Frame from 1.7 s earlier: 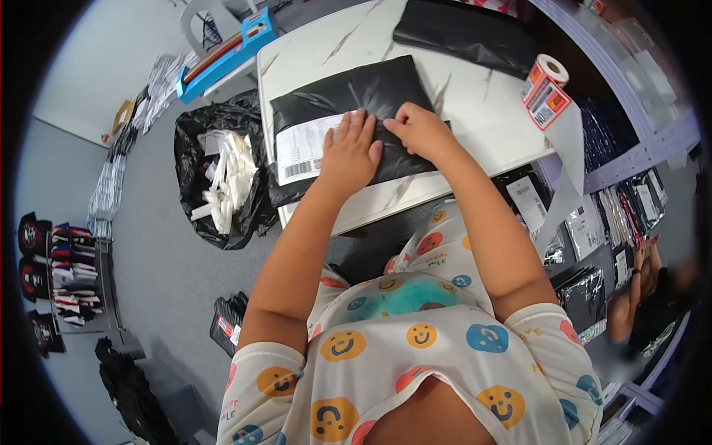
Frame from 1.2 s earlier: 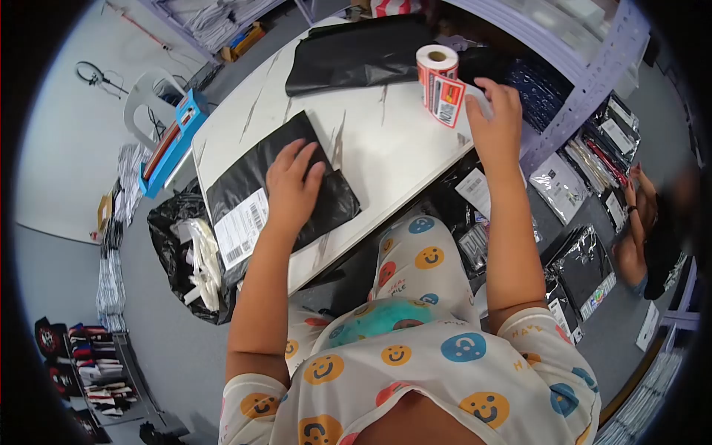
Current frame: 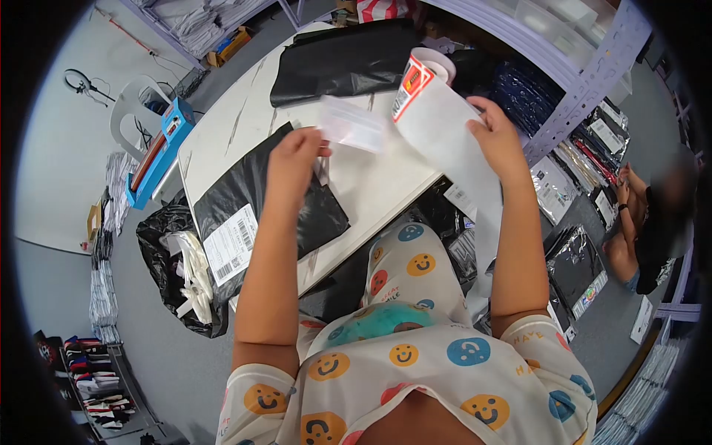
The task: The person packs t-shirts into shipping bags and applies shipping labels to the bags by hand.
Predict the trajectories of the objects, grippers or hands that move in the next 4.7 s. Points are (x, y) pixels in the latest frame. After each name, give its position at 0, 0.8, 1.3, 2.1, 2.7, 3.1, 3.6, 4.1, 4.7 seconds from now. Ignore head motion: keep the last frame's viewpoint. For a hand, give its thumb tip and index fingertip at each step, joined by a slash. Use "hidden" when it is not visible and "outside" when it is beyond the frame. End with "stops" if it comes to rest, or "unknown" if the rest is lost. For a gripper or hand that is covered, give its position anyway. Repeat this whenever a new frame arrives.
sealed black shipping bag with white label: (270, 211) (270, 211) (270, 211) (270, 211) (268, 211) (272, 213) (278, 311) (247, 434) (290, 442)
red return policy sticker: (353, 125) (290, 293) (295, 235) (292, 197) (291, 203) (294, 202) (292, 296) (234, 416) hidden
roll of red stickers: (429, 73) (427, 88) (427, 88) (427, 88) (427, 88) (427, 88) (427, 88) (427, 88) (419, 98)
left hand: (318, 133)/(322, 134) (244, 296)/(213, 253) (213, 275)/(190, 248) (236, 233)/(231, 213) (262, 223)/(249, 203) (212, 252)/(211, 246) (231, 356)/(237, 345) outside (258, 436)/(257, 444)
right hand: (468, 125)/(468, 106) (308, 233)/(294, 253) (294, 235)/(299, 231) (290, 194)/(295, 192) (293, 203)/(314, 182) (301, 198)/(318, 189) (292, 295)/(304, 289) (286, 225)/(287, 215) (457, 177)/(456, 170)

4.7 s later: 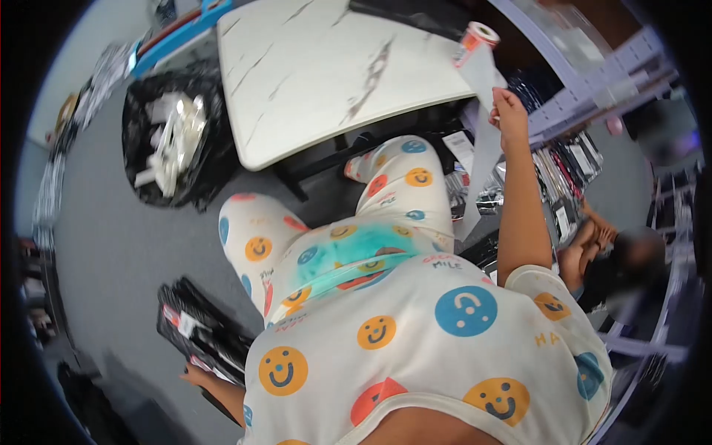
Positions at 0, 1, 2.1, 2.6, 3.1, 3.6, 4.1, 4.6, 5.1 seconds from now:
empty black shipping bag: (409, 13) (409, 13) outside (351, 42) (284, 79) (307, 75) (301, 79) (301, 69) (288, 68)
left hand: (184, 362)/(180, 375) (406, 40)/(420, 23) outside (268, 52)/(260, 43) (165, 91)/(145, 93) (292, 91)/(282, 67) (282, 99)/(272, 75) (279, 79)/(278, 62) (266, 84)/(264, 72)
right hand: (495, 92)/(491, 91) (517, 85)/(515, 82) outside (275, 75)/(269, 72) (338, 81)/(339, 60) (357, 68)/(353, 63) (427, 20)/(431, 9) (458, 174)/(464, 165) (521, 156)/(522, 156)

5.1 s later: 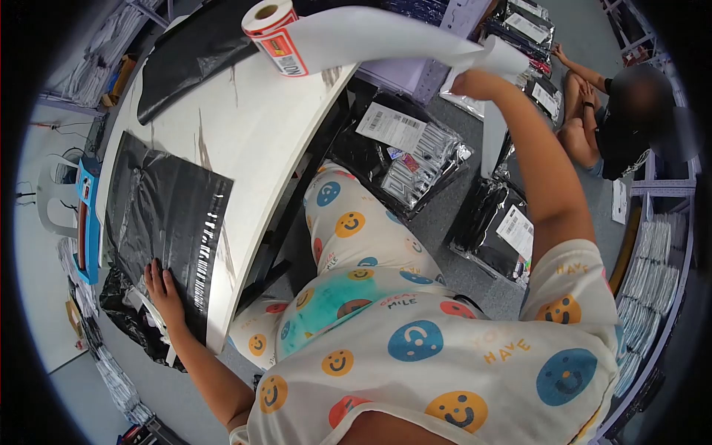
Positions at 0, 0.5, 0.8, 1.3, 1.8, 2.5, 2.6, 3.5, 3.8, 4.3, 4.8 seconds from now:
empty black shipping bag: (165, 228) (164, 233) (168, 228) (156, 193) stops
white shipping label sheet: (392, 127) (387, 131) (371, 151) (285, 126) (283, 118) (283, 118) (283, 118) (283, 118) (274, 117) (278, 113) (287, 120)
wrapped black t-shirt with silver lettering: (400, 154) (400, 154) (400, 154) (400, 154) (394, 150) (405, 151) (417, 159) (195, 262) (203, 266) (219, 264) (219, 267)
left hand: (163, 272)/(154, 260) (147, 269)/(140, 255) (165, 253)/(159, 238) (273, 176)/(269, 151) (253, 165)/(251, 137) (304, 232)/(309, 213) (323, 242)/(329, 225) (196, 355)/(185, 321) (165, 330)/(167, 307) (155, 311)/(152, 297) outside
right hand: (453, 97)/(455, 92) (401, 157)/(402, 137) (418, 146)/(402, 137) (360, 111)/(358, 101) (420, 129)/(432, 107) (419, 143)/(423, 136) (441, 152)/(446, 146) (321, 188)/(317, 167) (308, 137)/(325, 115) (310, 126)/(326, 97) (245, 64)/(199, 62)

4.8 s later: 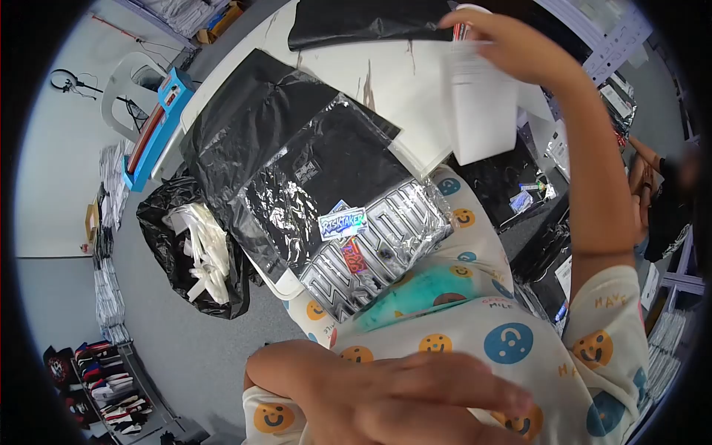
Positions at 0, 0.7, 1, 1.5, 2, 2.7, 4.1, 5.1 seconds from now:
white shipping label sheet: (483, 102) (431, 89) (429, 87) (424, 86) (426, 86) (424, 87) (430, 90) (430, 90)
right hand: (485, 46)/(449, 21) (459, 118)/(452, 102) (437, 121)/(438, 102) (438, 119)/(437, 99) (439, 119)/(437, 99) (440, 119)/(437, 99) (451, 144)/(451, 124) (542, 179)/(535, 170)

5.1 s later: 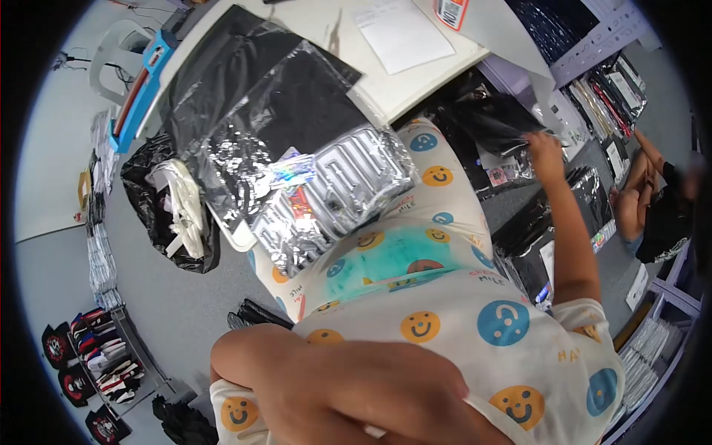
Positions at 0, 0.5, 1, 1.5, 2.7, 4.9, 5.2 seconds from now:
wrapped black t-shirt with skull print: (487, 131) (582, 239) (193, 354) (232, 208) hidden (292, 163) (292, 163)
left hand: outside outside (209, 252)/(206, 182) (211, 209)/(173, 202) unknown
right hand: (532, 147)/(525, 136) (674, 252)/(667, 219) (250, 55)/(245, 50) (306, 74)/(305, 30) unknown

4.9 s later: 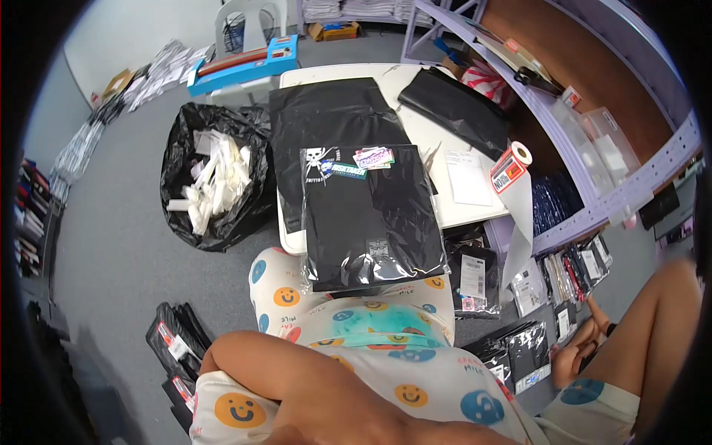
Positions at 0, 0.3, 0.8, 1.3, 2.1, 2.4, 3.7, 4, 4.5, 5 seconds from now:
left hand: outside outside outside (489, 435)/(523, 362) (349, 335)/(481, 402) (432, 369)/(461, 372) (432, 402)/(477, 433) (444, 393)/(463, 392) (373, 227)/(388, 230) (282, 310)/(279, 304)

